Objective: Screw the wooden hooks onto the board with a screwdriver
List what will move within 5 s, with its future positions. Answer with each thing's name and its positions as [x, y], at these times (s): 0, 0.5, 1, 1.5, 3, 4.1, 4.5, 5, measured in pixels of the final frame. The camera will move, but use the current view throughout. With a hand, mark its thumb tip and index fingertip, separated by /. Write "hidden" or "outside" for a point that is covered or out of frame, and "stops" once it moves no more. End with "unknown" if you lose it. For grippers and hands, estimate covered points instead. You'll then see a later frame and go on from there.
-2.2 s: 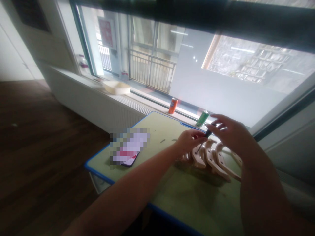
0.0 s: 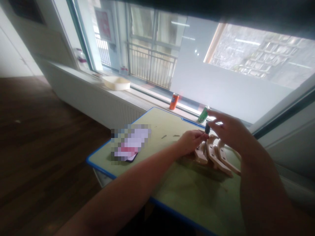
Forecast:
left hand: [209, 135]/[208, 139] [207, 137]/[207, 134] [200, 148]/[200, 146] [199, 149]/[199, 146] [198, 149]/[198, 146] [205, 136]/[202, 128] [205, 134]/[204, 129] [207, 136]/[206, 133]
right hand: [210, 122]/[207, 113] [211, 122]/[209, 119] [214, 124]/[211, 124] [213, 124]/[211, 126] [215, 123]/[213, 123] [210, 125]/[206, 120] [212, 123]/[202, 117] [214, 122]/[204, 118]

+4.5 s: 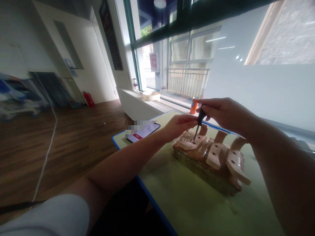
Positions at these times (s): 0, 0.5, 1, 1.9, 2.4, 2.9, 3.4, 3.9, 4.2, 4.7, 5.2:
left hand: [198, 124]/[201, 120] [201, 127]/[204, 125] [201, 129]/[200, 125] [201, 128]/[204, 130] [197, 123]/[202, 120] [198, 124]/[202, 122] [201, 126]/[200, 121] [201, 125]/[201, 120] [199, 124]/[202, 117] [201, 128]/[199, 122] [202, 127]/[203, 121]
right hand: [201, 109]/[194, 105] [204, 108]/[197, 106] [199, 109]/[196, 111] [197, 114]/[192, 111] [199, 111]/[195, 105] [198, 113]/[194, 105] [198, 108]/[192, 103] [198, 108]/[195, 109] [198, 111]/[195, 105] [197, 110]/[193, 106] [199, 111]/[199, 107]

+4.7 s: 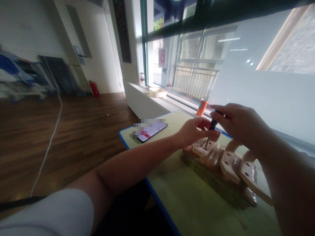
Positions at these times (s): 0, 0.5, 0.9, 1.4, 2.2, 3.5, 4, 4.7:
black-handled screwdriver: [212, 128] [216, 127] [214, 127] [213, 126] [215, 128] [216, 121] [214, 129] [213, 129]
left hand: [216, 134]/[213, 127] [218, 134]/[218, 127] [216, 130]/[218, 128] [216, 129]/[219, 129] [219, 135]/[217, 132] [212, 135]/[214, 131] [216, 139]/[218, 136] [212, 132]/[217, 134]
right hand: [215, 115]/[209, 109] [217, 116]/[215, 112] [220, 115]/[214, 112] [218, 116]/[213, 111] [212, 120]/[220, 124] [210, 119]/[220, 128] [222, 117]/[215, 114] [217, 119]/[214, 115]

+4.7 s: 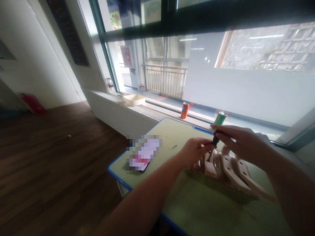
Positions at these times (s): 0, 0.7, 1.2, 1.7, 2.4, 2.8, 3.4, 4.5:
left hand: [215, 147]/[217, 145] [218, 151]/[218, 146] [216, 149]/[219, 146] [218, 151]/[220, 147] [220, 153]/[223, 151] [220, 153]/[219, 150] [218, 151]/[218, 149] [220, 156]/[216, 148]
right hand: [218, 136]/[212, 129] [220, 137]/[213, 130] [219, 136]/[215, 132] [220, 140]/[216, 137] [220, 138]/[223, 137] [215, 142]/[214, 137] [218, 138]/[223, 136] [216, 140]/[221, 140]

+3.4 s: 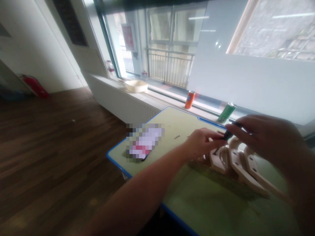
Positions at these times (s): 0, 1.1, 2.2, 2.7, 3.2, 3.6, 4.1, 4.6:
black-handled screwdriver: [226, 136] [225, 140] [225, 138] [221, 138] [220, 138] [241, 130] [279, 129] hidden
curved wooden hook: hidden hidden hidden hidden hidden hidden [286, 162] [270, 158]
left hand: [229, 145]/[227, 142] [230, 151]/[226, 141] [230, 148]/[227, 139] [229, 149]/[225, 142] [228, 148]/[223, 140] [213, 130]/[216, 123] [211, 142]/[213, 139] [210, 137]/[210, 130]
right hand: [231, 130]/[235, 129] [229, 132]/[233, 133] [229, 126]/[225, 125] [224, 132]/[218, 122] [223, 133]/[218, 124] [252, 114]/[244, 109] [268, 127]/[268, 126] [279, 158]/[284, 153]

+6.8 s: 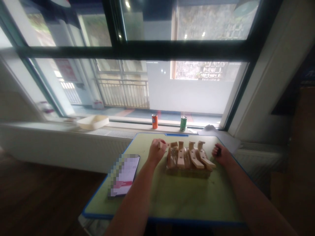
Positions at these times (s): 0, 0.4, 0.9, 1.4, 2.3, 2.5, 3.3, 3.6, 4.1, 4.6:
black-handled screwdriver: [219, 152] [217, 150] [217, 151] [217, 151] [217, 151] [217, 151] [216, 150] [216, 150] [216, 150] [217, 142]
curved wooden hook: [166, 145] [166, 149] [172, 154] [172, 155] stops
left hand: [165, 146]/[166, 143] [167, 152]/[165, 152] [176, 162]/[177, 151] [176, 164]/[178, 155] [178, 167]/[177, 151] [179, 169]/[176, 150] [160, 153]/[159, 155] [170, 146]/[170, 146] [173, 150]/[173, 148] [174, 150]/[174, 150]
right hand: [216, 142]/[212, 142] [215, 143]/[216, 144] stops

